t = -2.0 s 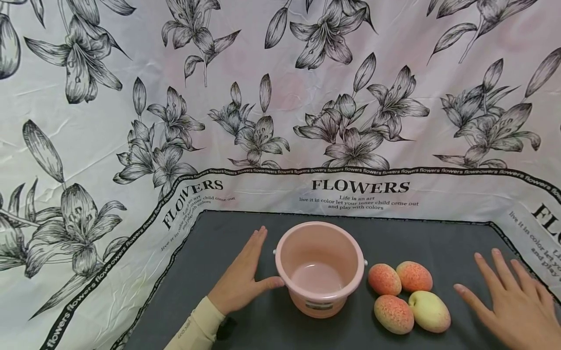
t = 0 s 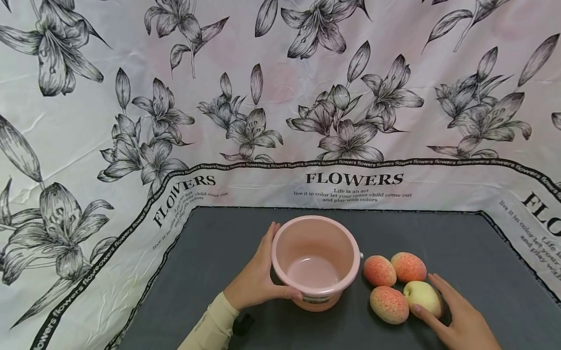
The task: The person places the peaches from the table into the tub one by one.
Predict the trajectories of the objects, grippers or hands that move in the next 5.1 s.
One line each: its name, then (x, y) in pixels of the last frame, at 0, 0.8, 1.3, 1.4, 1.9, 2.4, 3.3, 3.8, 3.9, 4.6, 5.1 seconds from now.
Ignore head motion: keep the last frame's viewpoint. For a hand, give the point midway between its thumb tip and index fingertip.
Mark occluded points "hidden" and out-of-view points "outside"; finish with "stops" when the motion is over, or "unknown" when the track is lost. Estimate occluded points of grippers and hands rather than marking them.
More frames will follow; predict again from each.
pale yellow peach: (423, 300) (423, 300) (429, 293) (428, 286) (397, 249) (344, 241) (322, 249) (317, 251) (316, 252) (314, 254) (313, 283)
right hand: (422, 285) (417, 287) (422, 282) (421, 275) (392, 242) (340, 238) (315, 248) (311, 249) (311, 249) (307, 252) (306, 252)

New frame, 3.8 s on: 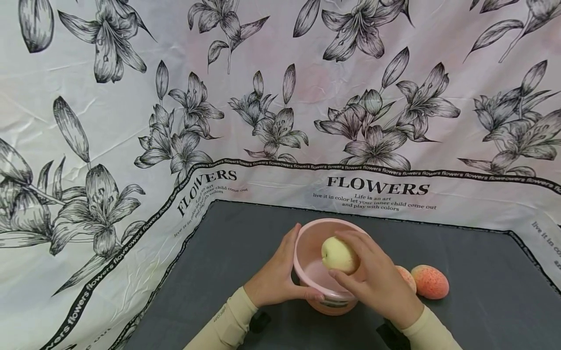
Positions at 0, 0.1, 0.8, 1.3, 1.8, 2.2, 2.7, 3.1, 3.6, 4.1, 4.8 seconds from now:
pale yellow peach: (340, 255) (339, 256) (336, 258) (334, 286) stops
right hand: (335, 252) (335, 252) (331, 255) (330, 254) (340, 251) (377, 247) (426, 260) (436, 269) (431, 268) (428, 270) (432, 269)

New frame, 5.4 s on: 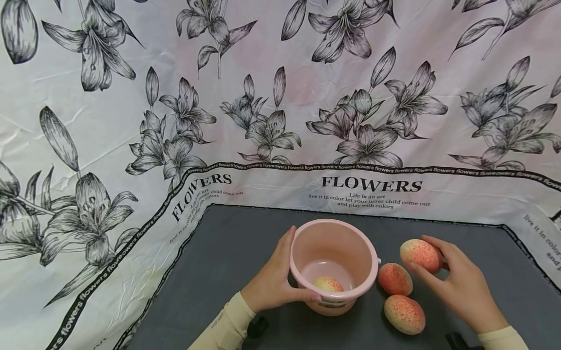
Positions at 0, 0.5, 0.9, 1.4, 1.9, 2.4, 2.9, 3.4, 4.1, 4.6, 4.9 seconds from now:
red speckled peach: (421, 256) (401, 244) (369, 242) (335, 246) (324, 248) (317, 262) stops
right hand: (417, 249) (398, 238) (366, 237) (332, 242) (319, 244) (319, 242) (323, 241) (332, 242) (380, 256) (405, 284) (407, 294)

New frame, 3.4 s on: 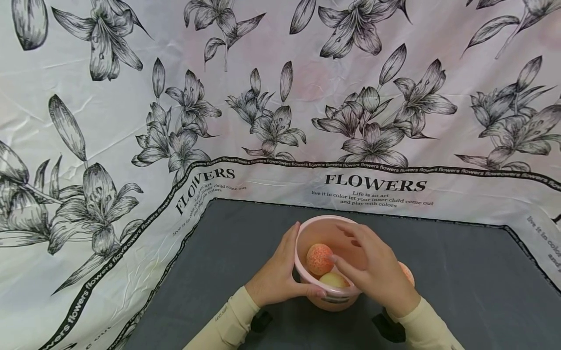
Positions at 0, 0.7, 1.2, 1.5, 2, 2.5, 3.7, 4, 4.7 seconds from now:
red and yellow speckled peach: (407, 313) (407, 313) (407, 313) (407, 313) (410, 311) (408, 311) (419, 285) (415, 258) (379, 243)
right hand: (337, 240) (384, 255) (407, 284) (408, 294) (404, 298) (402, 300) (412, 277) (410, 251) (376, 236)

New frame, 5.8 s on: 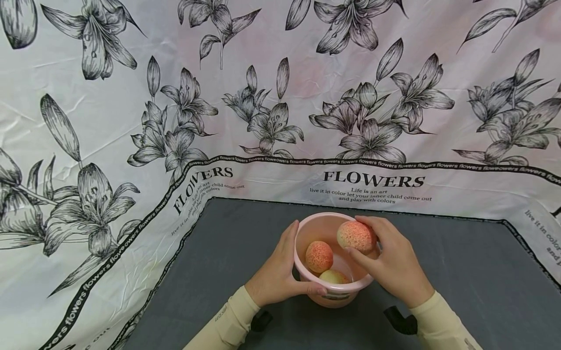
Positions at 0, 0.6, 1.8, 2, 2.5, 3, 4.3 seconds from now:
red and yellow speckled peach: (357, 238) (347, 260) stops
right hand: (355, 233) (355, 232) (367, 236) (375, 236) (391, 243) (395, 253) (392, 262)

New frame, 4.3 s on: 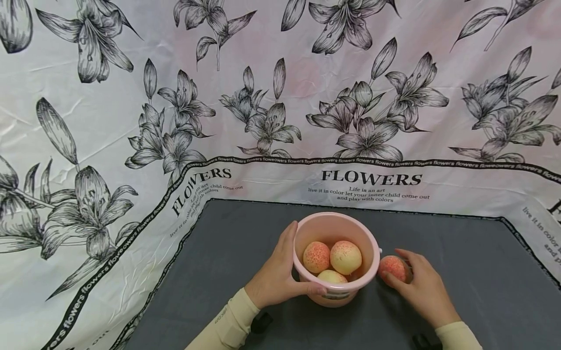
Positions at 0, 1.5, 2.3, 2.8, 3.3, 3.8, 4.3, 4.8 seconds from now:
red speckled peach: (394, 270) (397, 266) (396, 234) (362, 239) (330, 248) (329, 250) (328, 250) (320, 267)
right hand: (390, 260) (394, 259) (392, 226) (357, 233) (326, 243) stops

